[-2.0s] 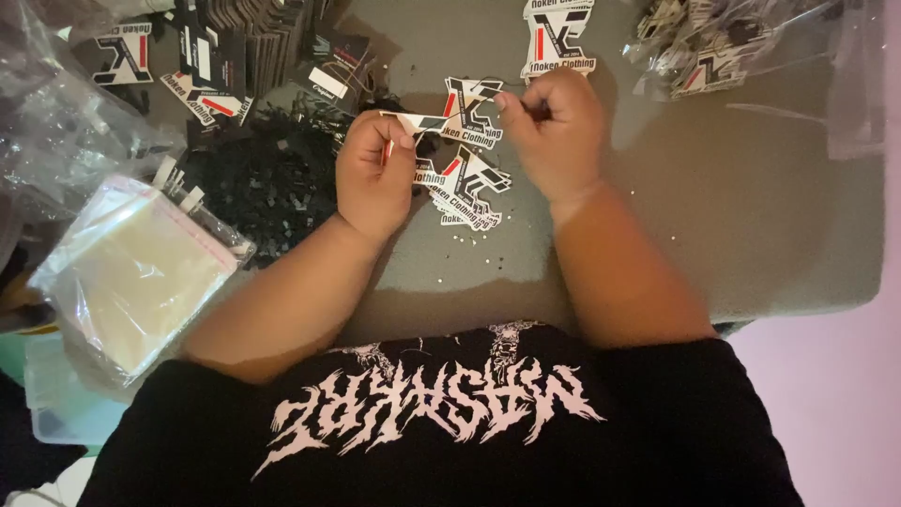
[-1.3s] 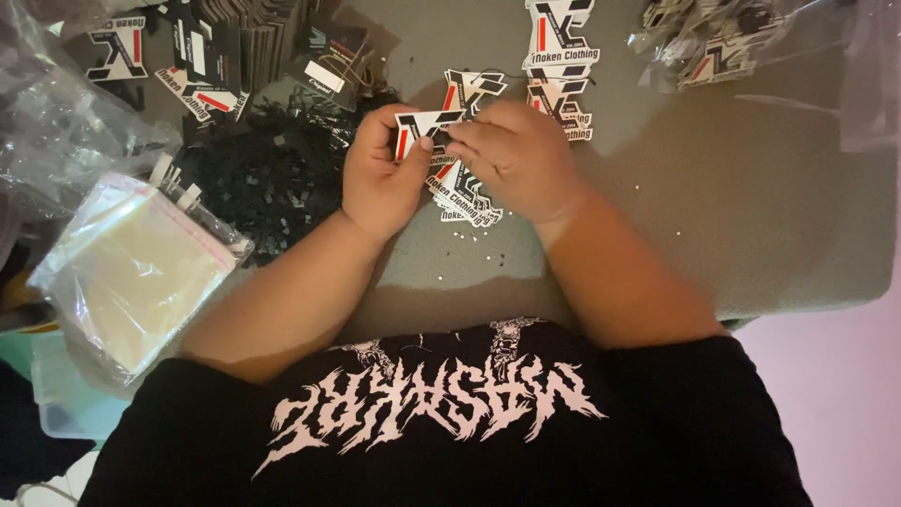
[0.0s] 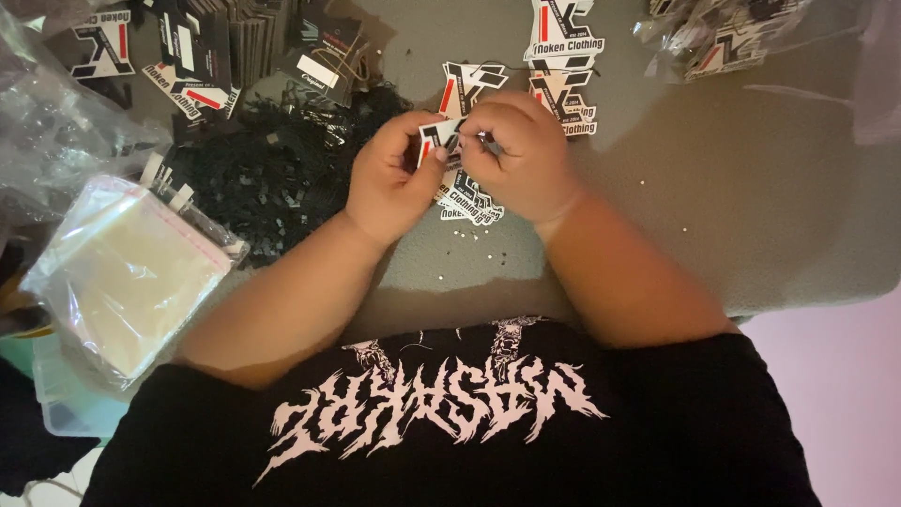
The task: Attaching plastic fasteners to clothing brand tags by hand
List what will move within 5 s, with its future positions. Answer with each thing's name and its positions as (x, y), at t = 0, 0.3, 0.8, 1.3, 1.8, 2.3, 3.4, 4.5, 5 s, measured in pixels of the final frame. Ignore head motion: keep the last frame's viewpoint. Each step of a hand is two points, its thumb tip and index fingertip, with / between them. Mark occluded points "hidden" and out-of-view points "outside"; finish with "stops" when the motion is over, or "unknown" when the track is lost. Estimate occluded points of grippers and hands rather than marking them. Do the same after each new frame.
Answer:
white die-cut Noken Clothing tag: (442, 144) (444, 145) (445, 152) (453, 147) (455, 145) (453, 143) (454, 158) (428, 142) (446, 134)
thin black string fastener: (462, 130) (458, 131) (461, 131) (461, 138) (461, 145) (462, 152) hidden (478, 121) (464, 122)
left hand: (441, 151)/(441, 122) (445, 154)/(445, 121) (437, 153)/(450, 126) (449, 157)/(458, 120) (459, 182)/(460, 137) (439, 163)/(452, 138) (461, 182)/(462, 153) (415, 132)/(412, 144) (423, 136)/(451, 144)
right hand: (471, 131)/(469, 134) (461, 127)/(467, 137) (468, 130)/(464, 132) (468, 133)/(465, 137) (469, 149)/(464, 154) (467, 144)/(464, 152) (465, 163)/(461, 171) (497, 119)/(492, 122) (464, 137)/(458, 125)

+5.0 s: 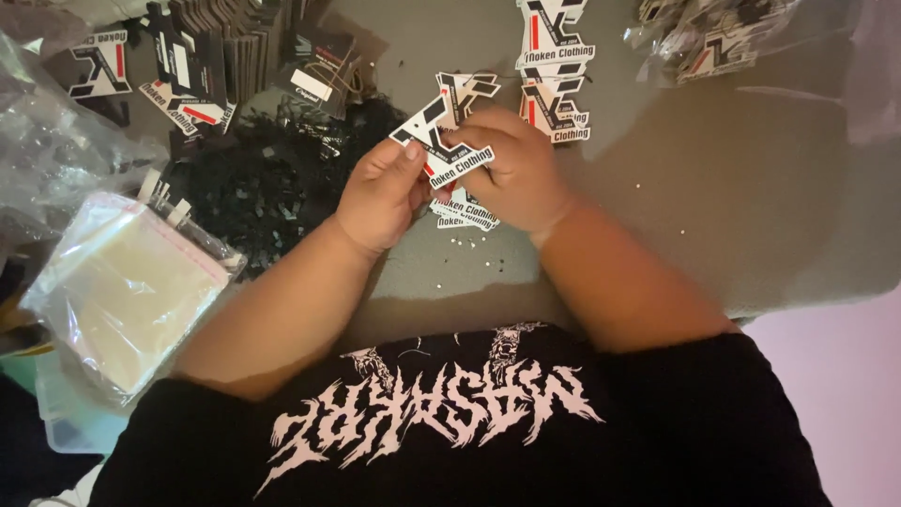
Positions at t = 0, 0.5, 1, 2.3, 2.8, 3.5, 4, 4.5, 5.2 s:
white die-cut Noken Clothing tag: (439, 145) (387, 123) (373, 120) (446, 180) (449, 184) (446, 188) (399, 166) (380, 167) (394, 139)
thin black string fastener: (457, 133) (445, 134) (465, 98) (512, 120) (473, 150) (452, 164) (438, 173) (421, 181) (457, 151)
left hand: (417, 147)/(444, 154) (371, 119)/(396, 128) (356, 117)/(370, 125) (437, 168)/(427, 199) (442, 172)/(433, 200) (443, 173)/(438, 200) (392, 146)/(397, 155) (372, 144)/(388, 160) (377, 129)/(389, 140)
right hand: (457, 147)/(451, 136) (467, 126)/(468, 116) (517, 96)/(540, 135) (544, 66)/(553, 48) (462, 160)/(455, 152) (456, 197)/(456, 175) (462, 187)/(459, 177) (442, 187)/(440, 171) (485, 158)/(501, 177)

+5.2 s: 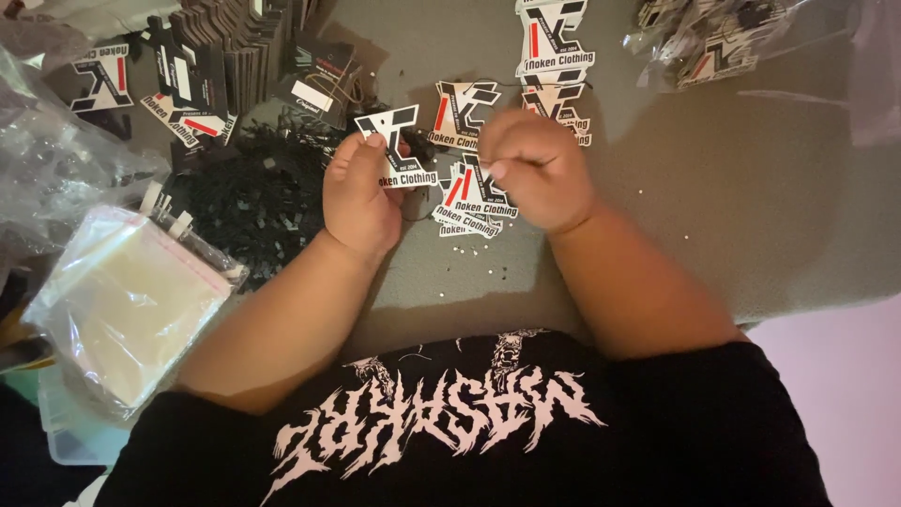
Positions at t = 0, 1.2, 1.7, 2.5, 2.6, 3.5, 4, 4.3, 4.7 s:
white die-cut Noken Clothing tag: (394, 148) (451, 206) (451, 205) (453, 189) (453, 187) (453, 185) (435, 185) (402, 165) (370, 135)
thin black string fastener: (458, 159) (466, 172) (481, 176) hidden hidden (480, 149) (464, 151) (456, 152) (498, 127)
left hand: (378, 138)/(390, 148) (447, 190)/(438, 217) (445, 187)/(436, 215) (442, 185)/(432, 205) (445, 183)/(436, 205) (434, 177)/(433, 207) (413, 178)/(433, 187) (381, 154)/(399, 159) (349, 134)/(360, 133)
right hand: (486, 166)/(502, 184) (453, 183)/(450, 179) (454, 188)/(455, 185) (450, 195)/(453, 181) (449, 190)/(457, 185) (485, 180)/(456, 135) (443, 186)/(435, 152) (481, 154)/(478, 156) (536, 132)/(538, 138)

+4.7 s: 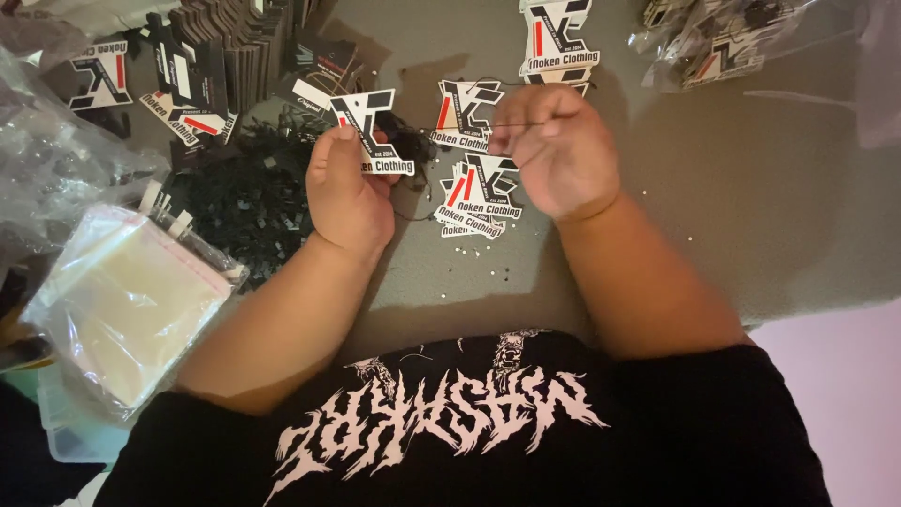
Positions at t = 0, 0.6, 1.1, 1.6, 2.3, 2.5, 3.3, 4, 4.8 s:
white die-cut Noken Clothing tag: (370, 134) (447, 191) (452, 197) (456, 200) (452, 180) (454, 178) (423, 173) (380, 130) (448, 191)
thin black string fastener: (500, 127) (470, 159) (469, 159) (468, 165) hidden hidden hidden hidden (473, 160)
left hand: (349, 133)/(360, 132) (432, 174)/(435, 202) (438, 183)/(444, 202) (443, 183)/(446, 211) (446, 177)/(441, 201) (448, 180)/(445, 202) (410, 157)/(424, 170) (363, 127)/(380, 141) (435, 176)/(444, 187)
right hand: (539, 132)/(541, 138) (479, 162)/(479, 146) (475, 161)/(467, 160) (461, 174)/(456, 180) (455, 193)/(463, 180) (471, 172)/(468, 174) (440, 252)/(423, 149) (531, 169)/(536, 175) (476, 168)/(469, 161)

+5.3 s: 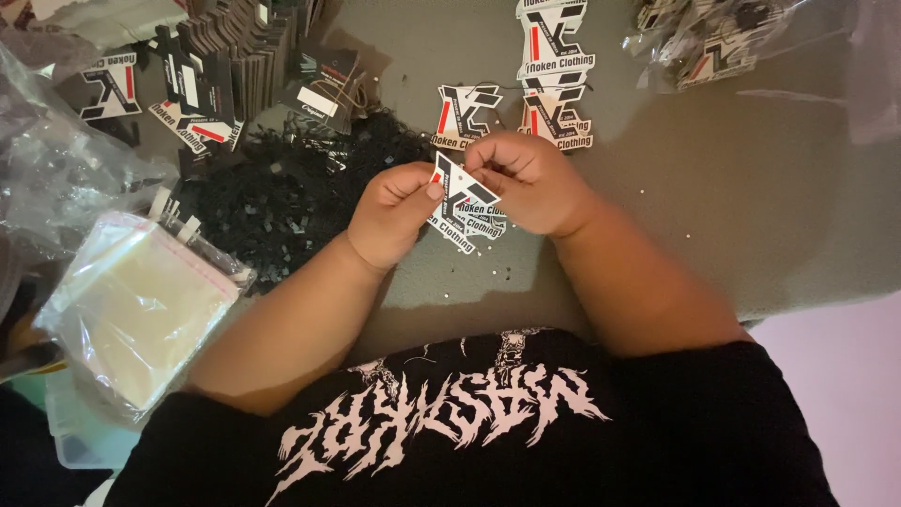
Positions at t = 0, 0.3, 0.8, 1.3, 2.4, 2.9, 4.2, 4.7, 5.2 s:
white die-cut Noken Clothing tag: (455, 200) (462, 198) (457, 177) (455, 184) (467, 106) (469, 113) stops
white die-cut Noken Clothing tag: (486, 199) (486, 199) (486, 199) (486, 199) (486, 199) (486, 199) (410, 144) stops
thin black string fastener: (472, 163) (481, 157) (495, 146) (508, 135) hidden (497, 75) stops
left hand: (446, 190)/(456, 201) (452, 188)/(459, 202) (453, 183)/(447, 208) (436, 172)/(427, 204) (426, 160)/(436, 172) (400, 151)/(410, 159) (387, 136)/(373, 114) stops
right hand: (469, 171)/(464, 175) (468, 174)/(466, 179) (463, 174)/(471, 177) (608, 61)/(594, 69) (472, 150)/(492, 84) (484, 228)/(510, 148) (415, 215)/(432, 198) (416, 203)/(420, 194) (423, 205)/(429, 191)

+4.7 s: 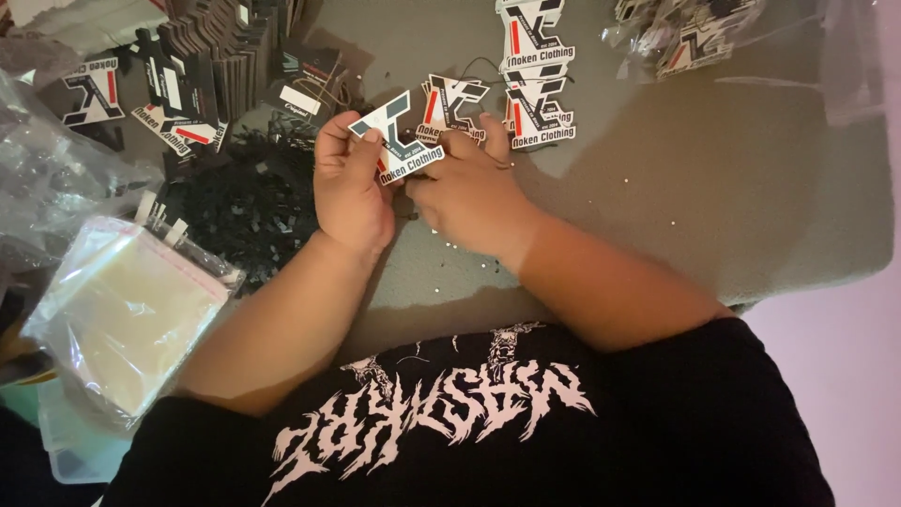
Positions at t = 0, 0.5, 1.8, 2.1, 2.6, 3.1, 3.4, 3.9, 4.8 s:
white die-cut Noken Clothing tag: (394, 139) (397, 139) (380, 128) (408, 161) (448, 194) (440, 186) (443, 188) (437, 186) (433, 158)
thin black string fastener: hidden hidden (492, 146) (503, 125) (453, 151) (474, 146) (485, 129) (435, 158) (465, 123)
left hand: (371, 132)/(358, 117) (372, 134)/(360, 119) (357, 133)/(344, 126) (393, 157)/(394, 150) (430, 192)/(429, 196) (420, 178)/(420, 179) (423, 179)/(423, 180) (424, 174)/(428, 170) (419, 156)/(410, 136)
right hand: (405, 199)/(409, 190) (413, 201)/(418, 187) (559, 77)/(555, 78) (515, 100)/(510, 104) (460, 148)/(453, 145) (485, 139)/(484, 91) (527, 92)/(532, 83) (462, 183)/(435, 160) (477, 119)/(473, 133)

